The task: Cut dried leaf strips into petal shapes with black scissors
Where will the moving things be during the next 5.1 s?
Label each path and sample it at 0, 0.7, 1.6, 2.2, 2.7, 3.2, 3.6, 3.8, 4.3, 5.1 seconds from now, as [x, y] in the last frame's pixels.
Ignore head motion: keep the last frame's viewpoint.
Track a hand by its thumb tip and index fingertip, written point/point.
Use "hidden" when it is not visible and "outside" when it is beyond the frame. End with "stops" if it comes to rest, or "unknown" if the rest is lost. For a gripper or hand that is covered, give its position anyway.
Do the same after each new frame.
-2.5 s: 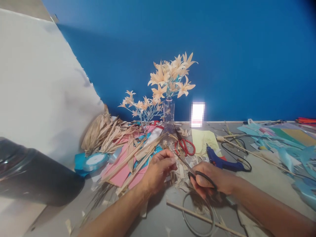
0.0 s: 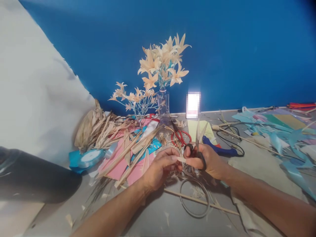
black scissors: [196, 149] [197, 150] [197, 148] [213, 126] [213, 123] [187, 167] [186, 160] [201, 135] [201, 131] [198, 138]
small dried leaf petal: [181, 159] [181, 163] [183, 164] [183, 122] hidden hidden hidden hidden hidden hidden
left hand: [180, 160]/[179, 160] [187, 167]/[181, 167] [180, 162]/[183, 166] [185, 123]/[180, 126] [167, 125]/[167, 128] [201, 161]/[201, 151] [196, 158]/[197, 148] [161, 162]/[161, 160] [161, 163]/[162, 166] [177, 156]/[179, 156]
right hand: [184, 163]/[188, 159] [184, 169]/[188, 162] [188, 167]/[192, 161] [202, 132]/[205, 136] [207, 126]/[203, 136] [189, 172]/[187, 173] [192, 166]/[190, 167] [198, 144]/[195, 142] [201, 136]/[196, 139] [196, 152]/[191, 144]

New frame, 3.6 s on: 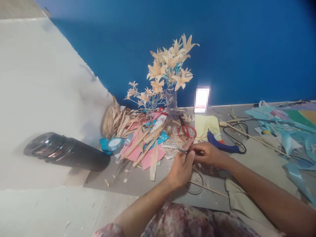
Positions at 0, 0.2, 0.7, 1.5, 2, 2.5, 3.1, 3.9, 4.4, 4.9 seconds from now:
black scissors: [187, 152] [202, 133] [203, 129] [199, 135] [196, 138] [195, 140] [196, 142] [200, 141] [200, 141] [203, 138]
short pale dried leaf piece: hidden hidden hidden hidden [187, 145] [189, 147] [189, 150] [194, 154] [195, 156] [192, 150]
left hand: [193, 153]/[197, 144] [166, 153]/[166, 151] [166, 153]/[167, 154] [180, 148]/[182, 149] [188, 152]/[187, 143] [192, 153]/[190, 146] [193, 152]/[190, 156] [195, 154]/[192, 157] [195, 156]/[192, 159] [184, 146]/[187, 154]
right hand: [191, 158]/[189, 158] [198, 141]/[196, 138] [201, 135]/[198, 135] [195, 147]/[193, 139] [190, 148]/[192, 140] [190, 151]/[192, 145] [192, 154]/[192, 146] [197, 153]/[196, 149] [197, 153]/[196, 151] [195, 150]/[195, 146]

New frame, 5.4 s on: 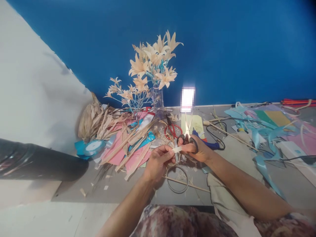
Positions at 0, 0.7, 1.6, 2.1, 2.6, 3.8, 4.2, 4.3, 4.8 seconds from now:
black scissors: [187, 138] [180, 142] [181, 157] [181, 159] [176, 152] stops
short pale dried leaf piece: [177, 149] [169, 147] [163, 149] [162, 151] [163, 137] [165, 140] [164, 140] stops
left hand: [175, 152]/[172, 156] [165, 148]/[165, 153] [160, 147]/[157, 152] [159, 148]/[156, 152] [161, 143]/[160, 144] [168, 145]/[168, 151] [169, 147]/[168, 151] [168, 148]/[168, 152] [168, 149]/[166, 153]
right hand: [182, 149]/[181, 145] [188, 149]/[178, 152] [180, 166]/[180, 169] [181, 169]/[186, 172] [180, 156]/[172, 163] [175, 161]/[180, 167] [174, 164]/[179, 168] stops

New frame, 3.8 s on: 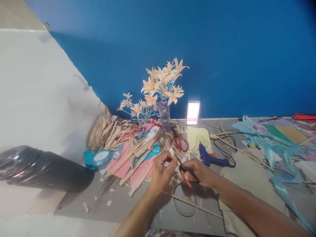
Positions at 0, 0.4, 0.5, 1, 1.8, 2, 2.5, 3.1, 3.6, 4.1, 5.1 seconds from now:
black scissors: [183, 167] [182, 168] [183, 168] [182, 169] [182, 170] [182, 169] [182, 169] [188, 176] [188, 180] [188, 182] [193, 159]
short pale dried leaf piece: [172, 153] [172, 154] [171, 154] [170, 155] [168, 153] [168, 154] [166, 156] [167, 164] [168, 170] [168, 172] [182, 164]
left hand: [175, 159]/[175, 165] [176, 161]/[176, 166] [176, 161]/[175, 166] [175, 162]/[173, 167] [170, 156]/[169, 161] [171, 157]/[169, 162] [169, 160]/[166, 164] [165, 165]/[161, 167] [166, 170]/[162, 168] [166, 173]/[162, 172] [181, 166]/[178, 168]
right hand: [183, 177]/[188, 183] [182, 180]/[187, 185] [181, 180]/[188, 184] [181, 180]/[188, 185] [182, 181]/[189, 185] [181, 181]/[190, 185] [181, 182]/[189, 186] [195, 186]/[192, 193] [190, 195]/[196, 198] [190, 194]/[200, 196] [183, 169]/[183, 161]

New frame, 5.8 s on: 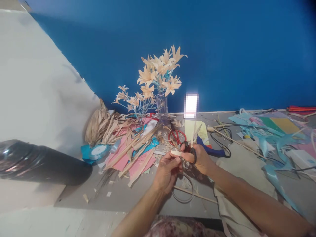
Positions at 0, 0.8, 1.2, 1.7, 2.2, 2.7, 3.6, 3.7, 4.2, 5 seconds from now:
black scissors: [191, 148] [180, 164] [181, 163] [180, 162] [182, 164] [183, 163] [182, 165] [182, 165] [183, 164] [190, 149]
short pale dried leaf piece: [176, 153] [163, 151] [163, 151] [163, 150] [163, 153] [161, 154] [163, 154] [163, 154] [163, 154] [176, 158]
left hand: [180, 159]/[177, 158] [168, 154]/[165, 157] [168, 155]/[165, 158] [168, 153]/[165, 157] [164, 155]/[161, 159] [164, 157]/[162, 156] [165, 156]/[161, 156] [165, 155]/[162, 156] [165, 156]/[162, 156] [181, 161]/[177, 162]
right hand: [180, 155]/[182, 152] [179, 173]/[188, 177] [179, 173]/[190, 177] [177, 170]/[188, 175] [184, 177]/[189, 179] [182, 175]/[191, 177] [184, 177]/[188, 178] [184, 177]/[189, 179] [183, 175]/[192, 178] [179, 162]/[182, 158]

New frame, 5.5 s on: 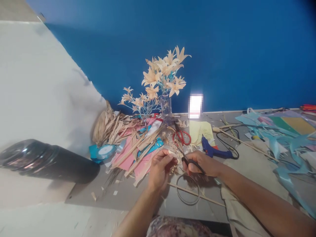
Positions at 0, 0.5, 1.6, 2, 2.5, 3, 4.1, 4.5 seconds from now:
black scissors: [186, 160] [184, 165] [185, 167] [191, 150] [193, 152] [196, 152] [198, 146] [200, 145]
short pale dried leaf piece: [172, 153] [168, 152] [167, 153] [176, 158] [183, 163] [186, 164] [188, 158] [189, 156]
left hand: [174, 155]/[171, 158] [171, 154]/[168, 157] [169, 156]/[167, 158] [176, 158]/[174, 161] [184, 162]/[182, 166] [185, 162]/[183, 167] [176, 154]/[184, 160] [179, 151]/[185, 158]
right hand: [186, 171]/[188, 172] [184, 176]/[193, 180] [184, 178]/[194, 182] [183, 163]/[184, 157] [185, 164]/[187, 161] [186, 167]/[187, 161] [189, 159]/[192, 156] [191, 157]/[194, 154]

